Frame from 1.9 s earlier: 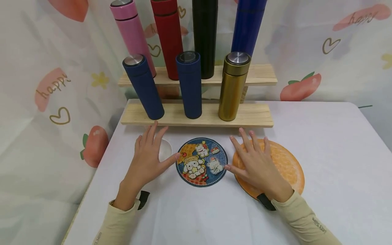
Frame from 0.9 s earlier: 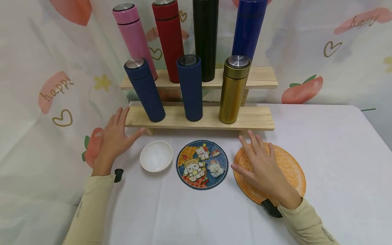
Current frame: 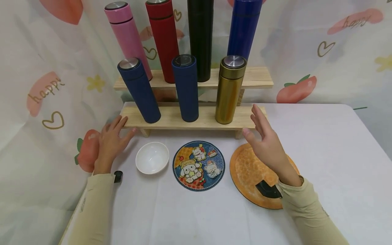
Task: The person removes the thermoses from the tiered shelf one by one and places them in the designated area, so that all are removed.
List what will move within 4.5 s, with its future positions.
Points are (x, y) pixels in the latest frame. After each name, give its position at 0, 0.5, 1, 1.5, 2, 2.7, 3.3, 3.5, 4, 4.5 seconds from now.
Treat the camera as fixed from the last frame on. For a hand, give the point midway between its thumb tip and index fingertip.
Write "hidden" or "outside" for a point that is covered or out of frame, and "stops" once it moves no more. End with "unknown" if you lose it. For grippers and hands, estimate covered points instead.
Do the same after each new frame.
gold thermos: (229, 91) (229, 91) (229, 92) (229, 91) (235, 92) (261, 90) (288, 86) (294, 85) (296, 84) (289, 84)
right hand: (254, 116) (256, 92) (238, 89) (235, 89) (242, 89) (264, 88) (290, 85) (297, 83) (299, 82) (293, 83)

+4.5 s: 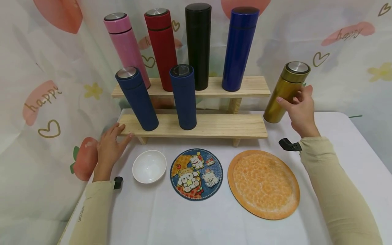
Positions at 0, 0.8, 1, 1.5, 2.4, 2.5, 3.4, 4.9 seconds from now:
gold thermos: (285, 93) (276, 96) (276, 97) (276, 97) (281, 100) stops
right hand: (289, 91) (282, 95) (281, 95) (279, 96) (302, 78) (294, 79) (222, 89) (194, 97)

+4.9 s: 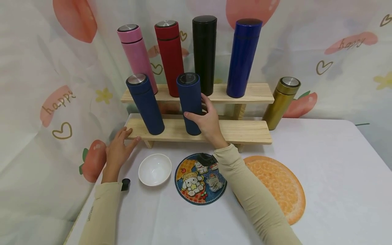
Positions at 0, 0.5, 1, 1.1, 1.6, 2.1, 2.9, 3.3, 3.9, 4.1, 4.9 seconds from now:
navy thermos with dark lid top: (191, 104) (204, 104) (226, 101) (231, 101) (249, 100) (266, 100) (296, 102) (305, 105) (309, 106) (307, 105) (302, 103)
right hand: (200, 102) (213, 101) (233, 100) (238, 99) (255, 98) (270, 98) (300, 100) (307, 104) (313, 104) (311, 103) (307, 101)

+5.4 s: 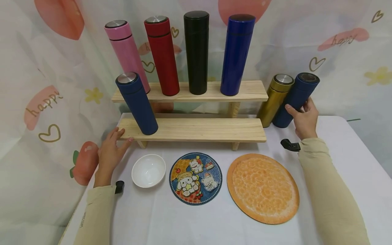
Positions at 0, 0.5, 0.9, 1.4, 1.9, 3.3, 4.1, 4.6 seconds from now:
right hand: (300, 98) (309, 96) (317, 88) (293, 91) (271, 97) (218, 102) (183, 105) (167, 102)

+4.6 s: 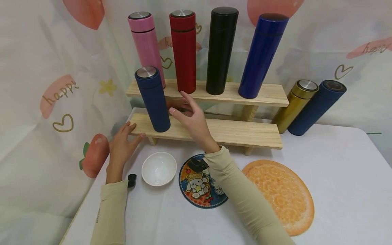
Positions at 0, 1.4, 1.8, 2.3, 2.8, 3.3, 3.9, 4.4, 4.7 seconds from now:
navy thermos with silver lid top: (154, 100) (153, 100) (157, 102) (171, 99) (187, 100) (206, 99) (229, 102) (248, 102) (260, 103)
right hand: (184, 101) (162, 98) (166, 99) (181, 98) (196, 98) (216, 97) (238, 101) (257, 100) (268, 100)

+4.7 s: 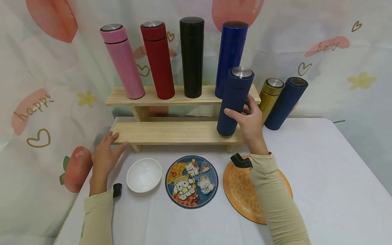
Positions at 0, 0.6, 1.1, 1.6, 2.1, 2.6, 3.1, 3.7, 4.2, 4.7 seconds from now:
navy thermos with silver lid top: (234, 102) (255, 102) (272, 106) (289, 109) (308, 111) (315, 111) (313, 108) (308, 106) stops
right hand: (240, 99) (260, 100) (278, 104) (293, 106) (311, 110) (318, 109) (315, 106) (310, 104) (313, 104) (335, 96)

